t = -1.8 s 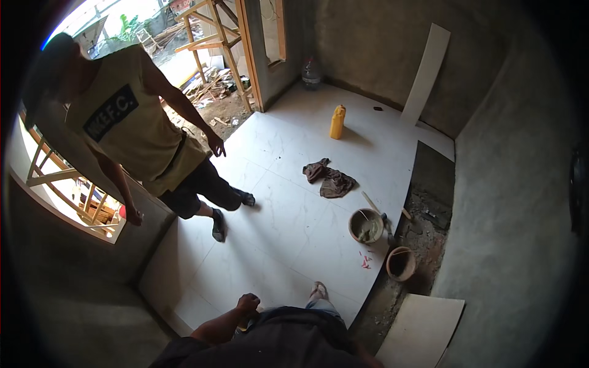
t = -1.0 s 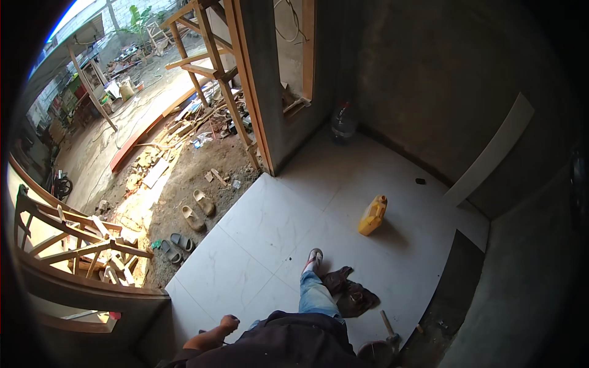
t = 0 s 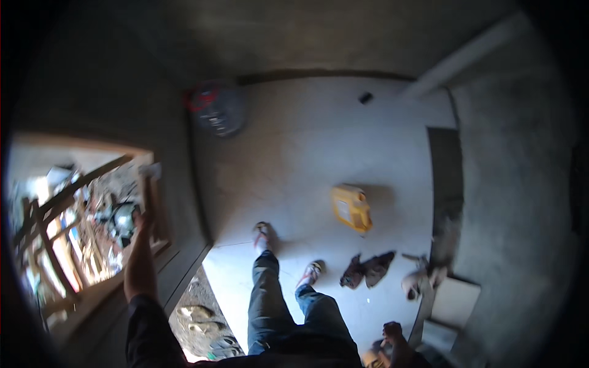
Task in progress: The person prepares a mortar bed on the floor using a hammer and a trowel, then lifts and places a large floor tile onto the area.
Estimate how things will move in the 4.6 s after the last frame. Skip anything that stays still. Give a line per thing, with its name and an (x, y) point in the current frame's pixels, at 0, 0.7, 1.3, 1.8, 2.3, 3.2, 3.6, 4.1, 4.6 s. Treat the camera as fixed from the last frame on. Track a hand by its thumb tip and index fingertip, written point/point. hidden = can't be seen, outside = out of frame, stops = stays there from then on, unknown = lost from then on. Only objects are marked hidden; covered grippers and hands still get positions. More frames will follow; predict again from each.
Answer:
wooden-handled metal hammer: (148, 191) (312, 238) (489, 277) (490, 235) (486, 209) (490, 201) stops
left hand: (153, 215)/(144, 213) (313, 255)/(310, 263) (459, 303)/(453, 304) (441, 206)/(438, 205) (455, 207)/(453, 200) (439, 184)/(434, 179) stops
right hand: (384, 328)/(382, 330) (368, 300)/(360, 299) (476, 280)/(474, 281) (481, 252)/(482, 254) (481, 220)/(481, 223) (485, 209)/(487, 212) stops

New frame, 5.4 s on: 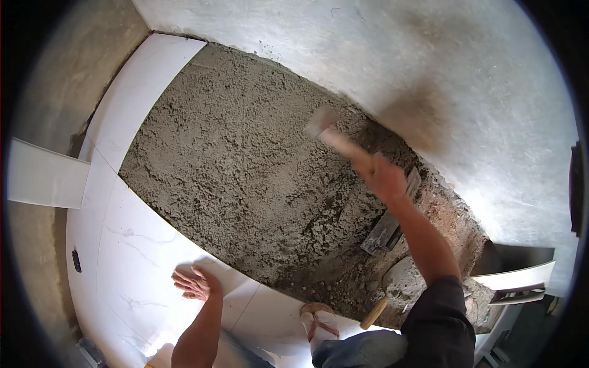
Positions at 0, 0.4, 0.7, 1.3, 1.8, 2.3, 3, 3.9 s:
wooden-handled metal hammer: (339, 141) (336, 147) (353, 129) (292, 171) (297, 168) (341, 114) (259, 185) (298, 144)
right hand: (360, 169)/(377, 166) (357, 171)/(371, 164) (358, 163)/(374, 157) (333, 169)/(349, 154) (331, 159)/(348, 152) (350, 135)/(370, 134) (301, 164)/(317, 146) (316, 154)/(335, 145)

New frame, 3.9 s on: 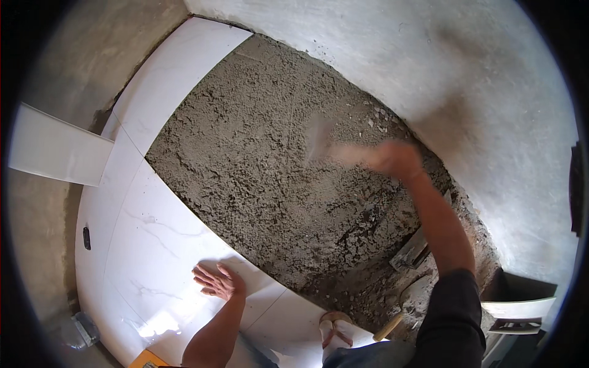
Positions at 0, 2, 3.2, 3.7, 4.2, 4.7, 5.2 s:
wooden-handled metal hammer: (343, 153) (307, 193) (274, 178) (273, 181) (340, 110) (365, 106) (345, 113)
right hand: (361, 166)/(378, 159) (349, 169)/(365, 154) (320, 167)/(341, 154) (324, 155)/(344, 140) (347, 140)/(366, 130) (374, 129)/(394, 129) (355, 140)/(377, 136)

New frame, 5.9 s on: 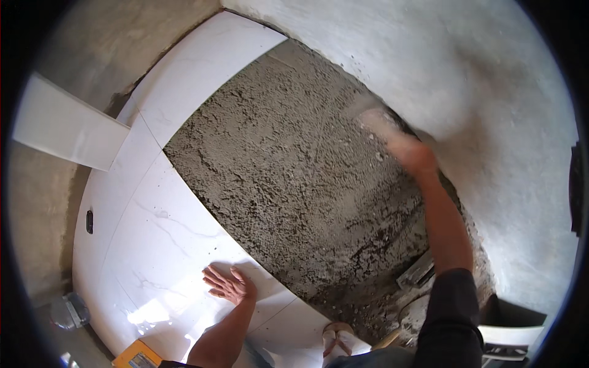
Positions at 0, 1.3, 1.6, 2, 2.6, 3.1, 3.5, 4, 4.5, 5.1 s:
wooden-handled metal hammer: (379, 124) (384, 131) (311, 194) (304, 195) (376, 118) (344, 126) (367, 118) (338, 132) (302, 170) (377, 121)
right hand: (374, 160)/(389, 154) (378, 157)/(393, 157) (348, 180)/(365, 167) (343, 187)/(364, 172) (378, 144)/(399, 149) (357, 154)/(376, 156) (372, 144)/(392, 146) (354, 158)/(375, 157) (340, 173)/(362, 163) (375, 149)/(394, 150)

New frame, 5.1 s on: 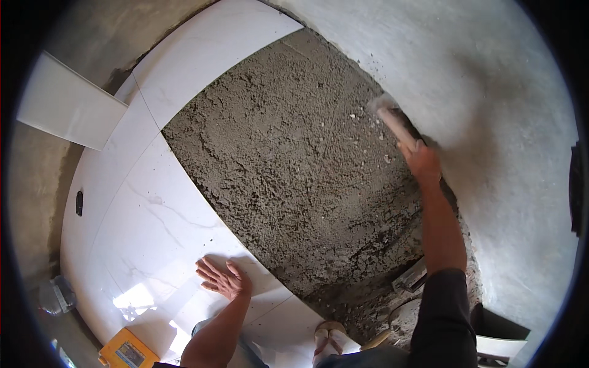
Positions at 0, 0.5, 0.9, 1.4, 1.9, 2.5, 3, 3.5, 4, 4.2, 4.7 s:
wooden-handled metal hammer: (393, 122) (386, 126) (387, 116) (367, 111) (330, 110) (296, 123) (309, 96) (344, 68) (357, 72) (288, 83) (263, 109)
left hand: (230, 261)/(204, 260) (231, 259)/(205, 259) (217, 238)/(193, 234) (199, 209)/(176, 217) unknown
right hand: (388, 151)/(407, 153) (387, 152)/(405, 157) (385, 139)/(403, 145) (370, 138)/(391, 144) (343, 136)/(366, 136) (332, 122)/(355, 115) (325, 106)/(348, 98) (337, 95)/(355, 93) (354, 95)/(372, 101) (307, 104)/(333, 101) (295, 105)/(321, 97)

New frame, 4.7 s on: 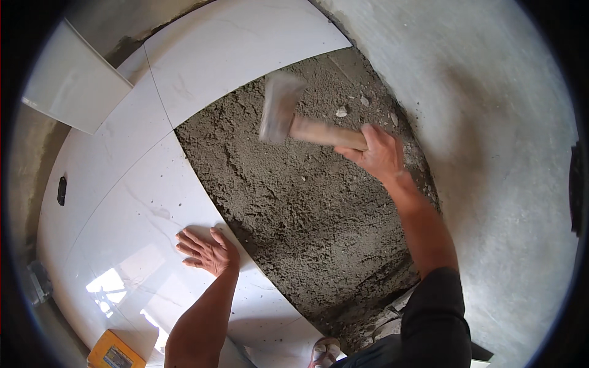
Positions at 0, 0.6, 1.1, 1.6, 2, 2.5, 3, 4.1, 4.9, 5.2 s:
wooden-handled metal hammer: (310, 130) (394, 95) (390, 94) (389, 88) (387, 85) (387, 88) (383, 80) (340, 77) (382, 79) (306, 114)
right hand: (350, 139)/(372, 134) (386, 123)/(401, 125) (387, 114)/(401, 121) (391, 112)/(407, 123) (377, 114)/(391, 117) (382, 107)/(398, 114) (388, 108)/(405, 116) (349, 109)/(370, 114) (382, 107)/(399, 118) (336, 119)/(358, 106)

